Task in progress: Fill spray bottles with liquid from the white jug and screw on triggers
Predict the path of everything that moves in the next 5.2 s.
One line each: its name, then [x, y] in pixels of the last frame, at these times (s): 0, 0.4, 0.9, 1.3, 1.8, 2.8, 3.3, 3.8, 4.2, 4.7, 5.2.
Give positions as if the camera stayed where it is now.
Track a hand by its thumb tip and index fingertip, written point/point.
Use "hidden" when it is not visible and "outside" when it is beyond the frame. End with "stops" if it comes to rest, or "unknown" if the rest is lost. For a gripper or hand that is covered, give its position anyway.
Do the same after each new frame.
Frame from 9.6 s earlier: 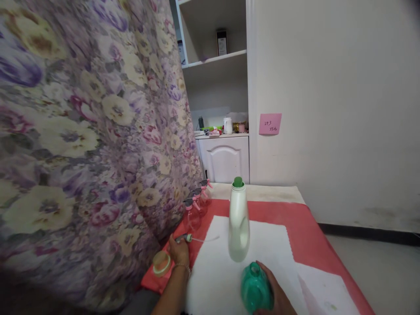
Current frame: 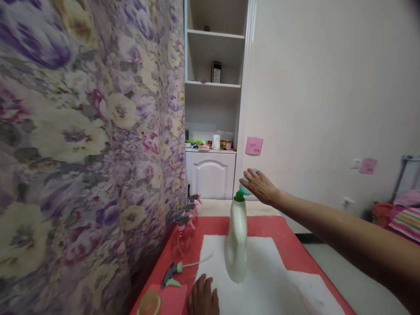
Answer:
green translucent spray bottle: [246, 188] [245, 189] [246, 189] [250, 188] [268, 261] [260, 313] [259, 314] [263, 311] stops
grey and green spray trigger with tube: [171, 274] [171, 274] [171, 274] [171, 274] [171, 274] hidden hidden hidden hidden [190, 287] [190, 285]
left hand: [207, 290]/[210, 280] [207, 291]/[210, 280] [207, 290]/[210, 280] [206, 290]/[209, 280] [208, 293]/[210, 283] [184, 266]/[187, 264] [191, 267]/[187, 261] [196, 281]/[199, 278] [196, 298]/[202, 285] [189, 298]/[191, 278] unknown
right hand: [251, 184]/[242, 181] [248, 185]/[241, 182] [251, 185]/[242, 181] [260, 188]/[246, 180] [269, 270]/[267, 241] outside/[263, 289] outside/[262, 290] outside/[266, 287] stops

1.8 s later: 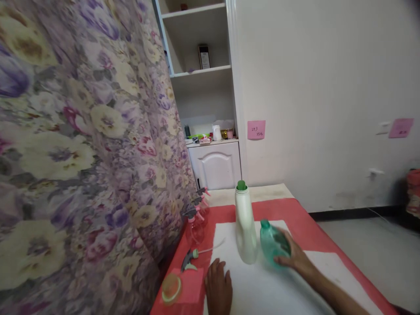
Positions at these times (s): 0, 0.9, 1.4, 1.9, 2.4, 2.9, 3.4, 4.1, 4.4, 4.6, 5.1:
green translucent spray bottle: [274, 244] [270, 288] [270, 289] [272, 287] [272, 287] [271, 286] [271, 285] [271, 282] stops
grey and green spray trigger with tube: [189, 258] hidden hidden hidden hidden [206, 268] [203, 268] [196, 267] [205, 258] [212, 249] [246, 240]
left hand: [222, 272]/[223, 264] [198, 252]/[200, 250] [204, 252]/[200, 247] [207, 265]/[212, 261] [209, 278]/[215, 267] [204, 278]/[205, 261] unknown
right hand: [274, 253]/[272, 225] [273, 306]/[272, 268] [273, 308]/[272, 268] [276, 304]/[275, 266] [275, 304]/[275, 266] [275, 304]/[274, 266] [275, 304]/[274, 265] [276, 304]/[274, 263] stops

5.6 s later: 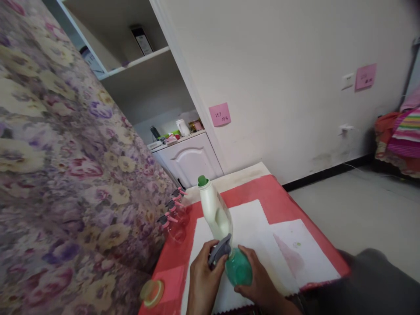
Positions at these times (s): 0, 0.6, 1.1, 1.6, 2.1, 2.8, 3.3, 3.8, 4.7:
green translucent spray bottle: [238, 268] [240, 269] [241, 269] [238, 270] [238, 270] [241, 267] [236, 267] [238, 268] [238, 277]
left hand: [225, 253]/[220, 243] [230, 255]/[226, 244] [233, 256]/[230, 243] [231, 268]/[227, 246] [227, 255]/[229, 242] [231, 255]/[231, 244] [225, 254]/[223, 247] [227, 258]/[229, 245] [226, 259]/[229, 244]
right hand: [243, 289]/[239, 249] [242, 290]/[239, 249] [242, 268]/[239, 245] [233, 259]/[230, 249] [232, 256]/[227, 249] [240, 289]/[237, 244] [235, 290]/[235, 247] [240, 289]/[235, 247] [230, 259]/[226, 250]

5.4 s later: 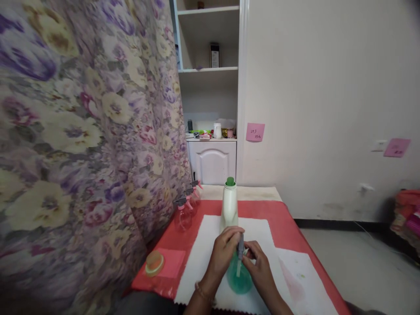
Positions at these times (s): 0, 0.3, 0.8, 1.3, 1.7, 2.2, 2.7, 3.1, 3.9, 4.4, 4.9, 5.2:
left hand: [238, 235]/[243, 233] [244, 240]/[250, 246] [243, 237]/[248, 239] stops

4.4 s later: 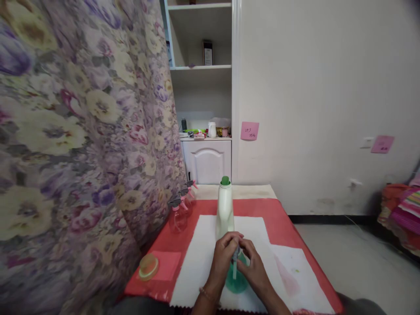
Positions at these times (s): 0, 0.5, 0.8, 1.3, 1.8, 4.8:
green translucent spray bottle: [236, 277] [236, 277] [236, 277] [236, 277] [236, 269] [169, 238]
grey and green spray trigger with tube: [236, 253] [236, 250] [236, 251] [236, 252] [235, 247] [168, 221]
left hand: [238, 237]/[242, 242] [238, 237]/[242, 242] [238, 237]/[242, 240] [237, 236]/[242, 239] [226, 235]/[232, 230] [174, 236]/[158, 231]
right hand: [236, 257]/[234, 243] [236, 255]/[234, 245] [236, 256]/[234, 244] [235, 256]/[233, 246] [235, 282]/[241, 250] unknown

